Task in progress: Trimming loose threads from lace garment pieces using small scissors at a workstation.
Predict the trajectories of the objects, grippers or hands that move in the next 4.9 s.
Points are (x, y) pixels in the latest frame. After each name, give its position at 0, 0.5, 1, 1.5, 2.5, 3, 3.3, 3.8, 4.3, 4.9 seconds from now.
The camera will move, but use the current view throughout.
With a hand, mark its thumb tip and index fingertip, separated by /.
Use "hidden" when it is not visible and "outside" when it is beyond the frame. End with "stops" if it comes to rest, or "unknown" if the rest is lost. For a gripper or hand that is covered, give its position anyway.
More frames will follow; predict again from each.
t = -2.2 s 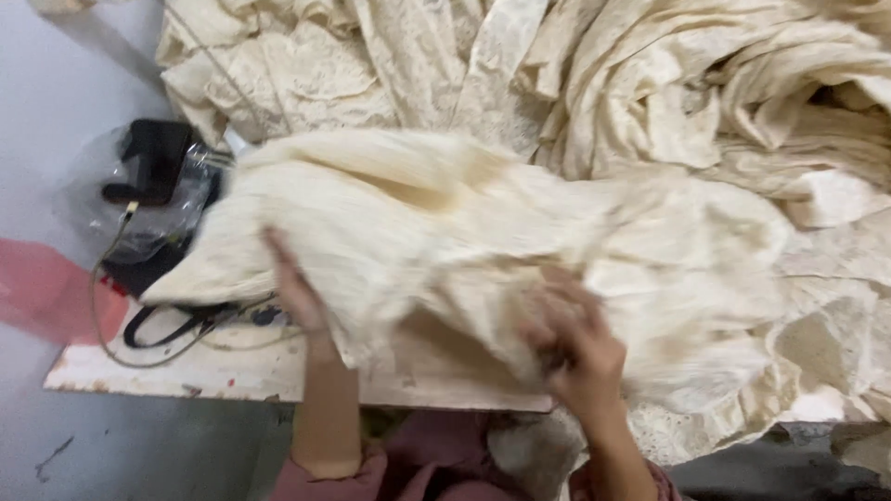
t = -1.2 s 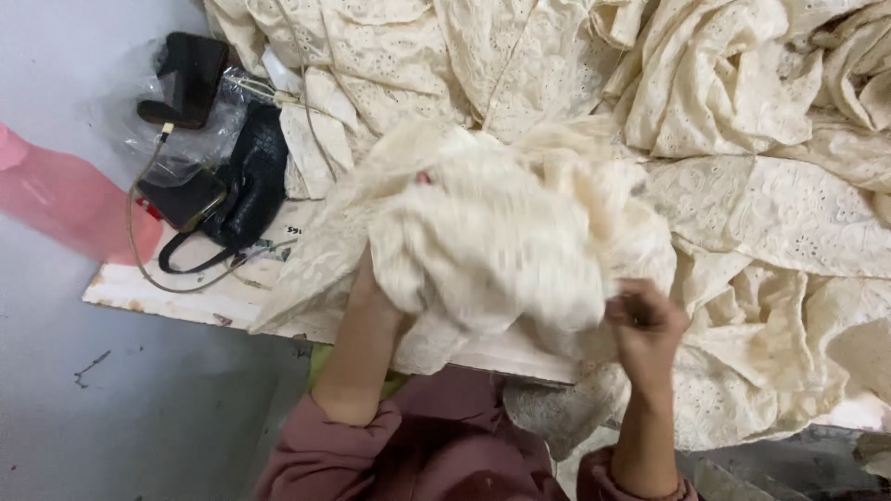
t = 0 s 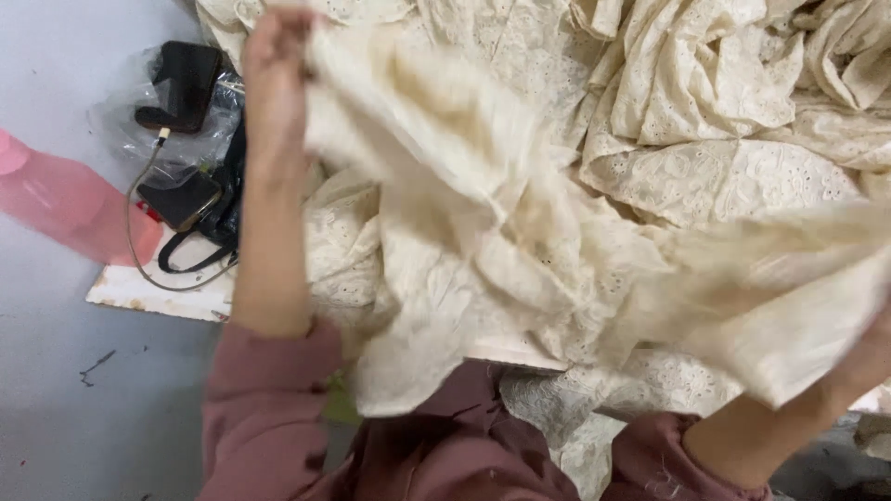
cream lace garment: (515, 237) (485, 268) (534, 67) (505, 133) (513, 176) (515, 182) stops
small black thread snips: hidden (612, 243) (859, 152) (748, 223) (611, 312) (620, 324) (616, 328) (609, 335) (627, 332) hidden
left hand: (295, 33)/(319, 15) (431, 263)/(429, 246) (456, 121)/outside (541, 229)/(522, 238) (523, 276)/(526, 262) (549, 287)/(557, 301) (531, 267)/(516, 303) (541, 286)/(536, 310) (551, 294)/(549, 313) (466, 287)/(469, 292)
right hand: (856, 253)/(852, 264) (565, 244)/(575, 230) (793, 105)/(855, 50) (642, 175)/(692, 126) (573, 283)/(578, 275) (570, 307)/(571, 301) (675, 390)/(683, 400) (601, 350)/(612, 322) (603, 332)/(613, 314) (611, 311)/(627, 300)

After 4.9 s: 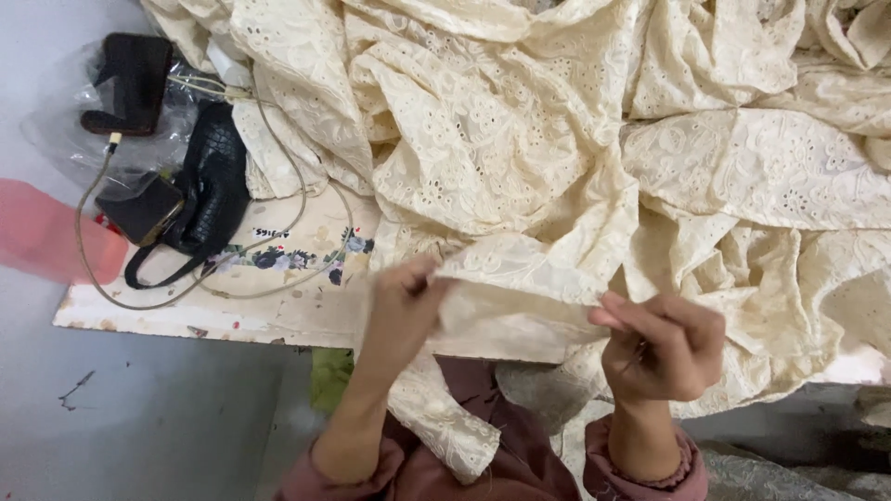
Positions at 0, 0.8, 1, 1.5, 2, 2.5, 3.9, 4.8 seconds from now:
small black thread snips: hidden hidden hidden hidden (593, 348) (627, 357) (618, 349) (732, 353)
left hand: (447, 289)/(450, 296) (528, 314)/(516, 369) (543, 330)/(515, 385) (543, 336)/(513, 399) (543, 346)/(551, 333) (545, 342)/(565, 336) (566, 327)/(545, 372) (559, 316)/(546, 359)
right hand: (600, 312)/(616, 298) (639, 422)/(643, 435) (575, 371)/(611, 345) (590, 403)/(650, 377) (585, 351)/(622, 343) (591, 349)/(640, 339) (602, 357)/(625, 337) (688, 315)/(675, 336)

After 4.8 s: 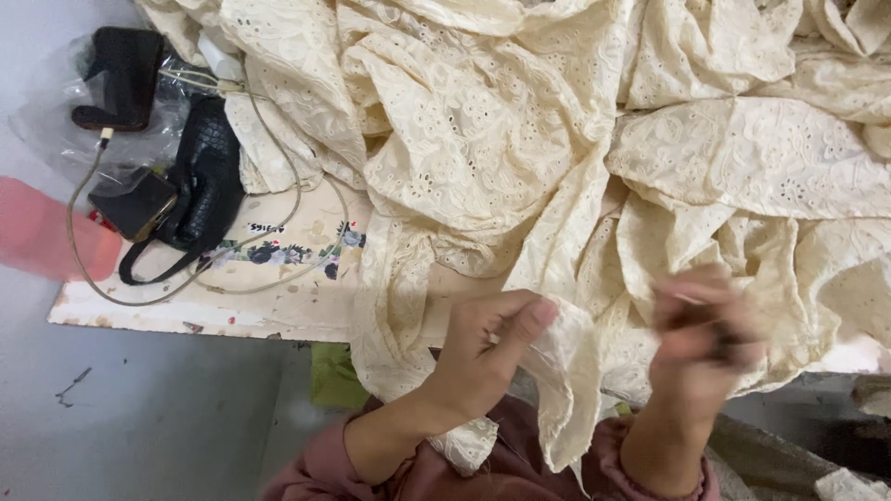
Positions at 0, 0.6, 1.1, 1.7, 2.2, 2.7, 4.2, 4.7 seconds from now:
small black thread snips: (724, 341) (634, 336) (696, 340) (587, 332) (633, 348) (702, 305) (703, 469) (606, 342)
left hand: (549, 306)/(537, 349) (535, 314)/(528, 316) (481, 293)/(464, 284) (494, 305)/(502, 291) (491, 310)/(501, 288) (483, 262)/(487, 265) (492, 273)/(448, 230) (468, 279)/(478, 278)
right hand: (681, 304)/(668, 325) (604, 294)/(607, 300) (664, 290)/(676, 287) (584, 349)/(579, 319) (597, 352)/(616, 320) (649, 306)/(659, 291) (652, 438)/(672, 437) (578, 282)/(573, 290)

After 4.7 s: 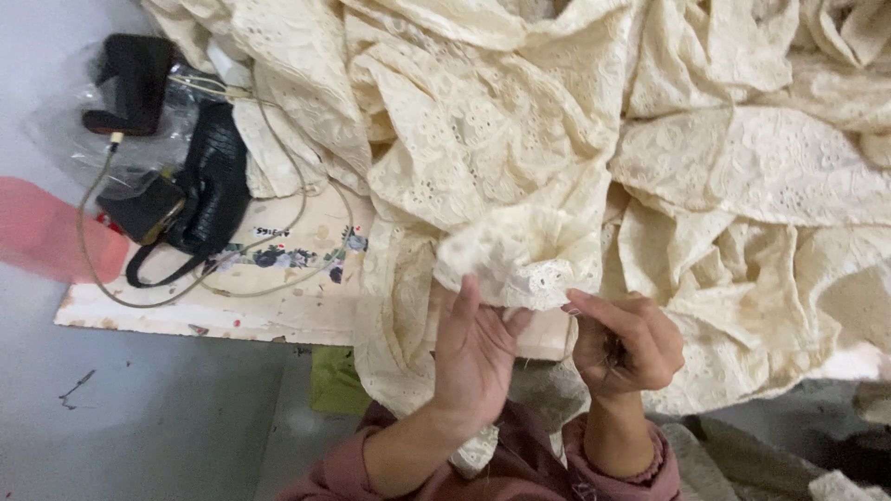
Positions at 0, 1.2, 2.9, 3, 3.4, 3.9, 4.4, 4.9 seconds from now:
small black thread snips: (613, 348) (593, 354) (689, 436) (621, 327) (574, 319) (604, 358) (641, 407) (577, 326)
left hand: (477, 284)/(487, 283) (495, 274)/(488, 301) (485, 278)/(506, 301) (488, 281)/(504, 294) (488, 286)/(504, 280) (486, 290)/(513, 329) (496, 297)/(484, 361) (514, 311)/(489, 371)
right hand: (585, 289)/(579, 296) (546, 302)/(541, 307) (671, 382)/(690, 358) (595, 344)/(644, 318) (566, 325)/(591, 316) (541, 370)/(556, 342) (599, 407)/(598, 372) (568, 333)/(593, 319)

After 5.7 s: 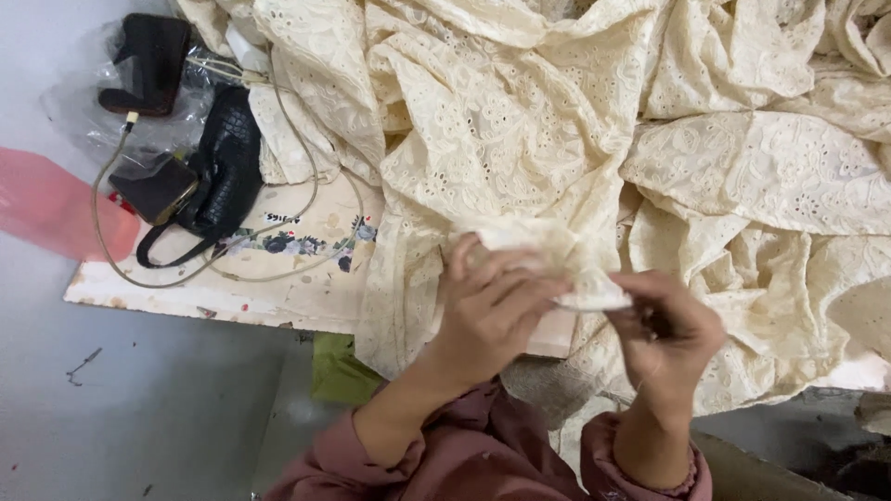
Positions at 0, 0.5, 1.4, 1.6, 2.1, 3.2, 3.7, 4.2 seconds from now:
small black thread snips: (651, 323) (695, 305) (780, 331) (769, 342) (735, 375) (692, 317) (603, 285) (648, 310)
left hand: (564, 294)/(567, 280) (567, 328)/(575, 311) (509, 298)/(481, 314) (480, 289)/(457, 310) (496, 331)/(456, 312) (424, 280)/(429, 244) (440, 193)/(456, 142) (490, 295)/(500, 285)
right hand: (610, 303)/(615, 288) (656, 295)/(641, 292) (711, 333)/(690, 308) (691, 347)/(684, 310) (688, 388)/(699, 356) (651, 267)/(659, 271) (541, 261)/(567, 232) (579, 274)/(589, 244)

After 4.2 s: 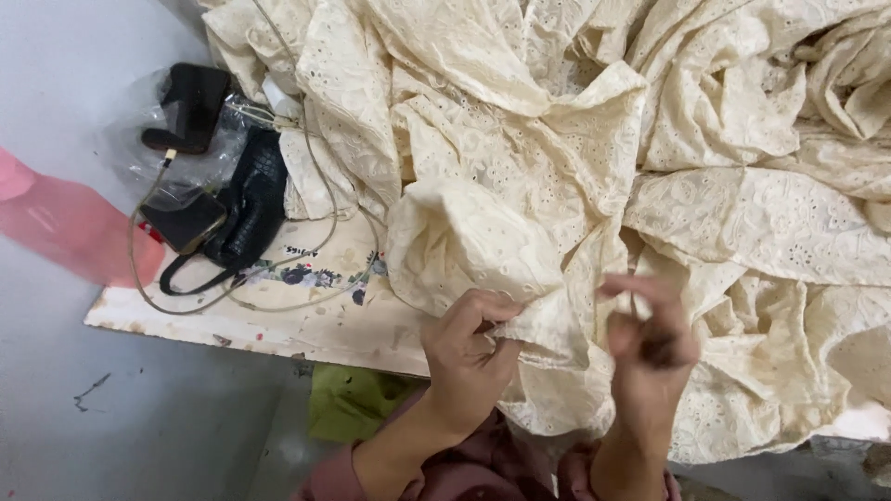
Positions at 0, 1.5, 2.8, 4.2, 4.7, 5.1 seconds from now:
small black thread snips: (657, 348) (646, 372) (602, 373) (714, 434) (653, 399) (602, 376)
left hand: (507, 330)/(517, 320) (506, 337)/(478, 372) (545, 368)/(542, 349) (562, 362)/(559, 339) (555, 364)/(542, 352) (556, 372)/(543, 372)
right hand: (591, 312)/(600, 285) (608, 331)/(602, 321) (595, 373)/(617, 366) (647, 410)/(638, 419) (621, 437)/(619, 390) (592, 386)/(625, 376)

